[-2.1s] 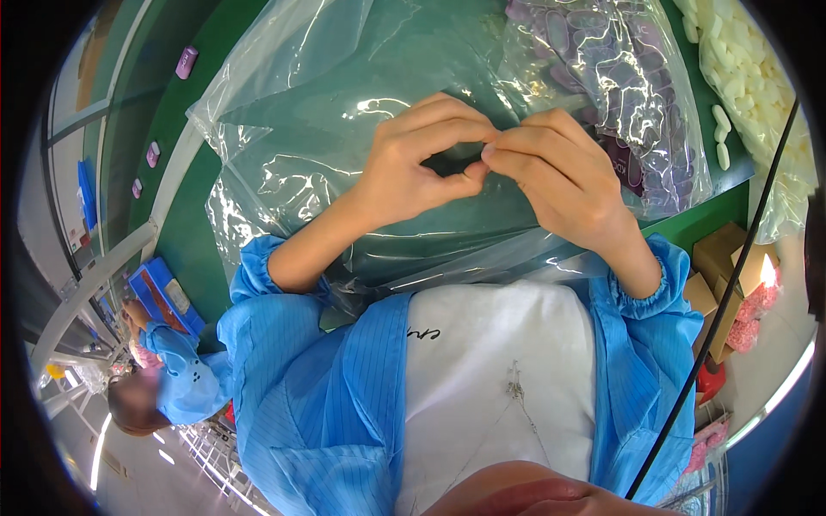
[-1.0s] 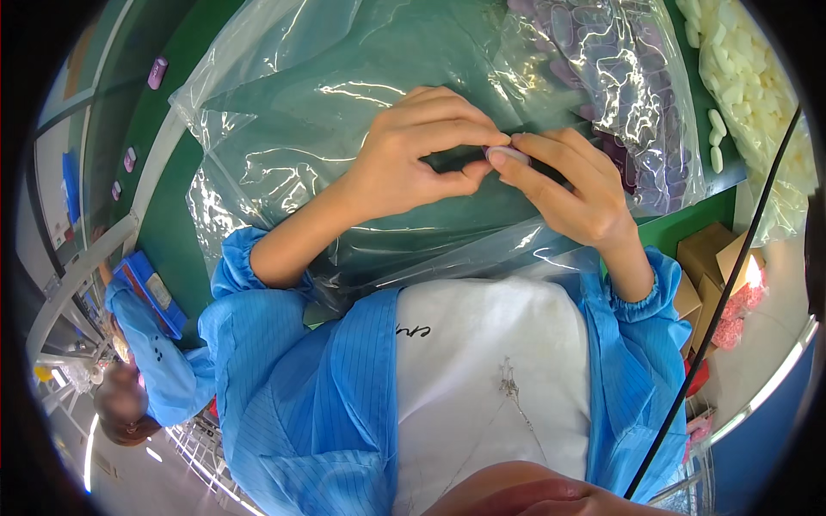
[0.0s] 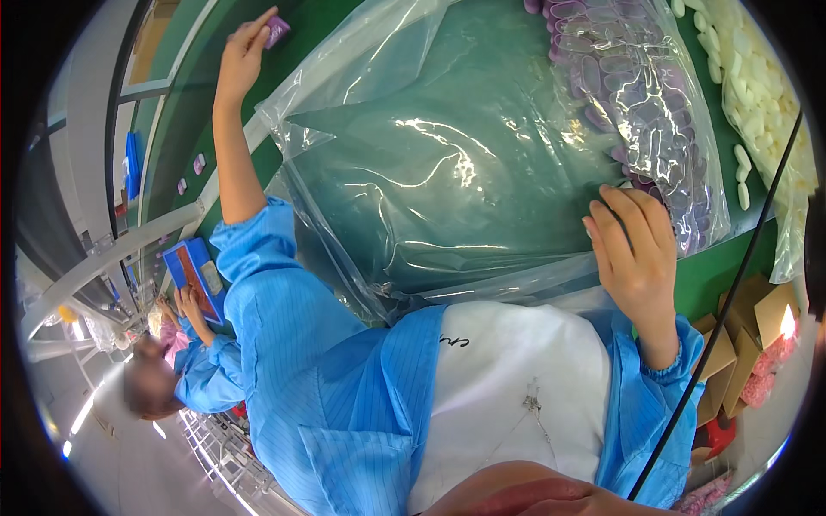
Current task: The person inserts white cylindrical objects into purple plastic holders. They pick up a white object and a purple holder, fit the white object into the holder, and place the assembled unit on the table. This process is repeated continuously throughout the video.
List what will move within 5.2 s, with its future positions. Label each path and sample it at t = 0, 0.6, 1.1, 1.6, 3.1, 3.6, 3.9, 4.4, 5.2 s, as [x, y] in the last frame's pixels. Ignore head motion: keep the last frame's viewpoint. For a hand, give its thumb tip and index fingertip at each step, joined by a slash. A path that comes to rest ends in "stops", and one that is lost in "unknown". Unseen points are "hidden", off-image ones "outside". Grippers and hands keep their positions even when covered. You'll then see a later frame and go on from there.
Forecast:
purple plastic holder: [275, 31] [205, 145] stops
purple plastic holder: hidden hidden [493, 138] [530, 197] [507, 185] [264, 65] stops
white oblong insert: hidden [574, 188] [564, 187] [528, 197] [507, 185] hidden hidden hidden hidden
purple plastic holder: hidden hidden hidden hidden hidden hidden hidden [626, 200] [553, 202]
white oblong insert: hidden [588, 219] [576, 228] hidden [586, 224] [585, 244] [621, 250] [656, 194] [588, 184]
left hand: [268, 31]/[274, 12] [524, 6]/outside [503, 136]/[512, 114] [522, 209]/[532, 183] [483, 174]/[493, 145] [259, 42]/[255, 26] [590, 226]/[585, 206] [624, 219]/[616, 194] [564, 224]/[558, 191]
right hand: [592, 222]/[602, 200] [579, 212]/[576, 197] [574, 204]/[573, 182] [549, 216]/[537, 194] [581, 233]/[591, 216] [592, 257]/[584, 228] [624, 252]/[625, 234] [654, 205]/[659, 183] [587, 189]/[589, 189]

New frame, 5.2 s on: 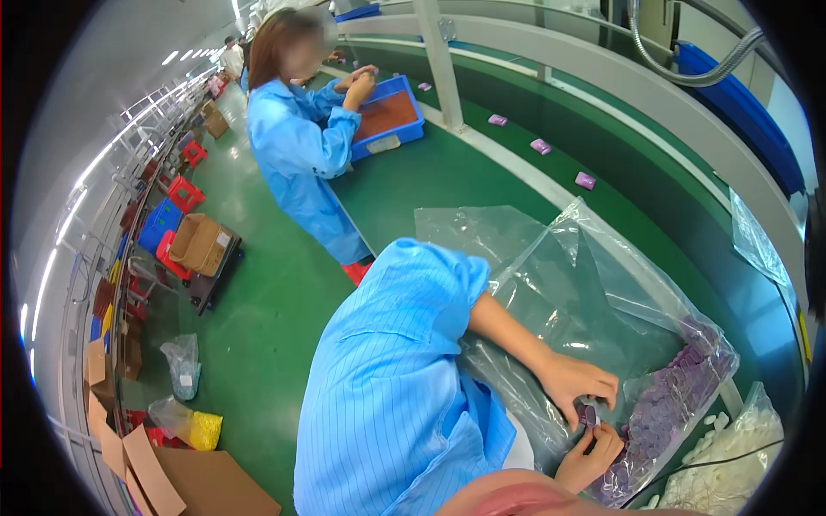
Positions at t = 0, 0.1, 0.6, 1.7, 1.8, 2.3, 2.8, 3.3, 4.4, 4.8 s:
purple plastic holder: [589, 414] [591, 415] [592, 412] hidden hidden [580, 424] [662, 224] [632, 242] stops
left hand: [571, 430]/[591, 415] [572, 429]/[589, 413] [579, 439]/[590, 423] [580, 426]/[580, 420] [578, 423]/[575, 419] [572, 426]/[583, 419] [635, 202]/[640, 191] [645, 200]/[655, 199] [681, 438]/[697, 436] [650, 390]/[677, 352]
right hand: [593, 431]/[596, 431] [593, 433]/[595, 434] [595, 431]/[599, 422] [584, 441]/[588, 434] [580, 441]/[585, 436] [573, 443]/[594, 429] [605, 457]/[628, 455] outside [681, 454]/[702, 457] [677, 476]/[695, 469]

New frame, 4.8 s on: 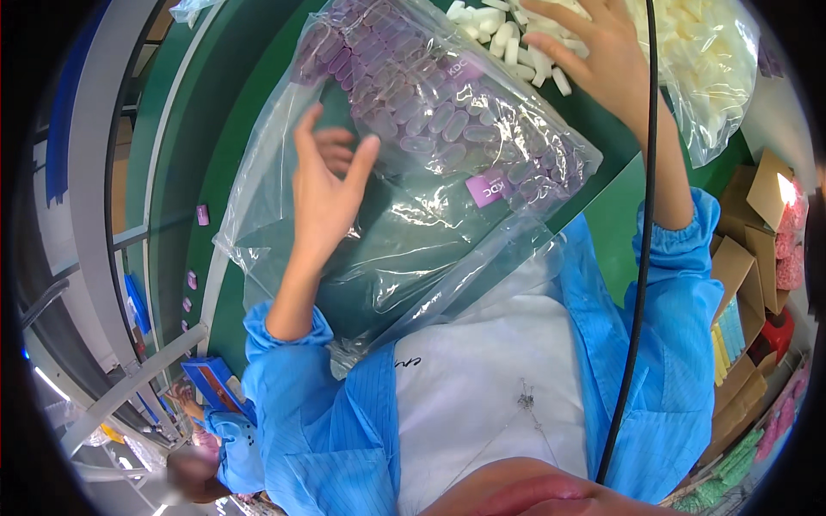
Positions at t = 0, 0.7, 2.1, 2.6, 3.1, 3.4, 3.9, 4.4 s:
purple plastic holder: [488, 188] [490, 186] [460, 214] [468, 216] [468, 217] [464, 216] [213, 163] [198, 242]
left hand: [378, 133]/[326, 97] [481, 216]/[471, 184] [460, 226]/[457, 200] [465, 227]/[460, 203] [459, 224]/[459, 204] [458, 226]/[456, 204] [208, 172]/[206, 154] [298, 178]/[301, 161]
right hand: [540, 39]/[532, 6] [586, 104]/[588, 91] [481, 232]/[462, 208] [487, 228]/[468, 205] [474, 230]/[472, 212] [468, 229]/[456, 207] [616, 95]/[625, 82] [600, 117]/[612, 106]

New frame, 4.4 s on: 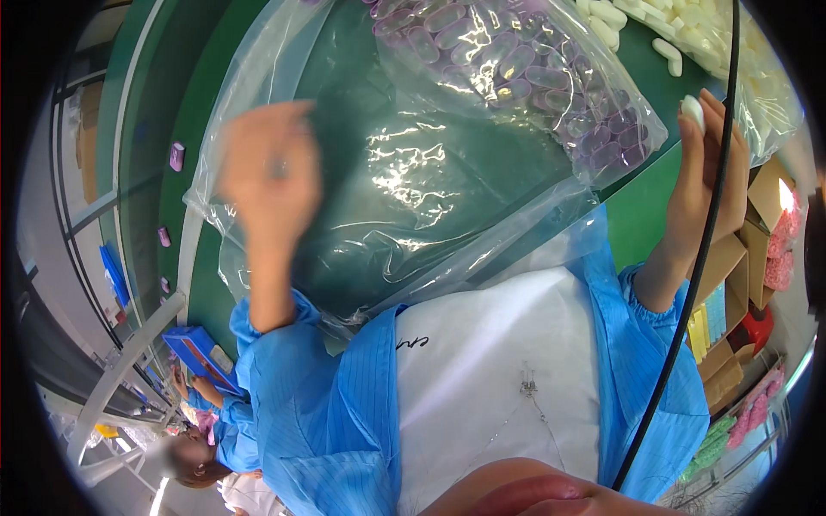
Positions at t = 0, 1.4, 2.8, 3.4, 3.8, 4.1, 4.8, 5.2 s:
purple plastic holder: hidden hidden [484, 187] [352, 175] [197, 128] [162, 184] stops
white oblong insert: [693, 114] [480, 190] [495, 187] [429, 150] hidden hidden hidden hidden
purple plastic holder: hidden hidden hidden hidden hidden hidden [443, 106] [470, 160]
white oblong insert: hidden hidden hidden hidden hidden hidden [482, 189] [513, 157]
left hand: [294, 131]/[298, 110] [479, 200]/[484, 173] [486, 200]/[484, 178] [407, 150]/[393, 125] [198, 119]/[194, 107] [293, 95]/[290, 92] [451, 109]/[442, 73] [459, 175]/[468, 146]
right hand: [682, 113]/[696, 107] [505, 210]/[497, 186] [507, 207]/[493, 185] [592, 178]/[605, 155] [638, 8]/outside [646, 10]/outside [511, 196]/[506, 188] [526, 180]/[520, 160]

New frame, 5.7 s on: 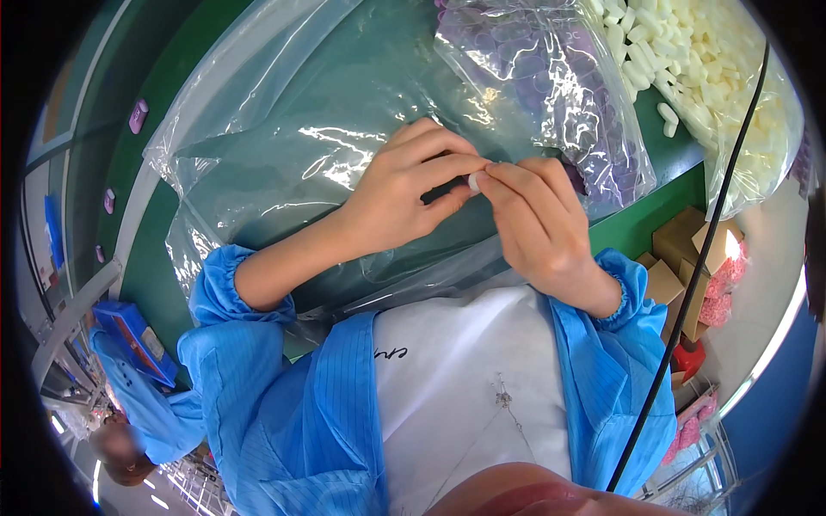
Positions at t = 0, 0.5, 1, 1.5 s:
right hand: [502, 214]/[494, 173] [513, 207]/[506, 175] [513, 206]/[499, 180] [499, 198]/[494, 178]

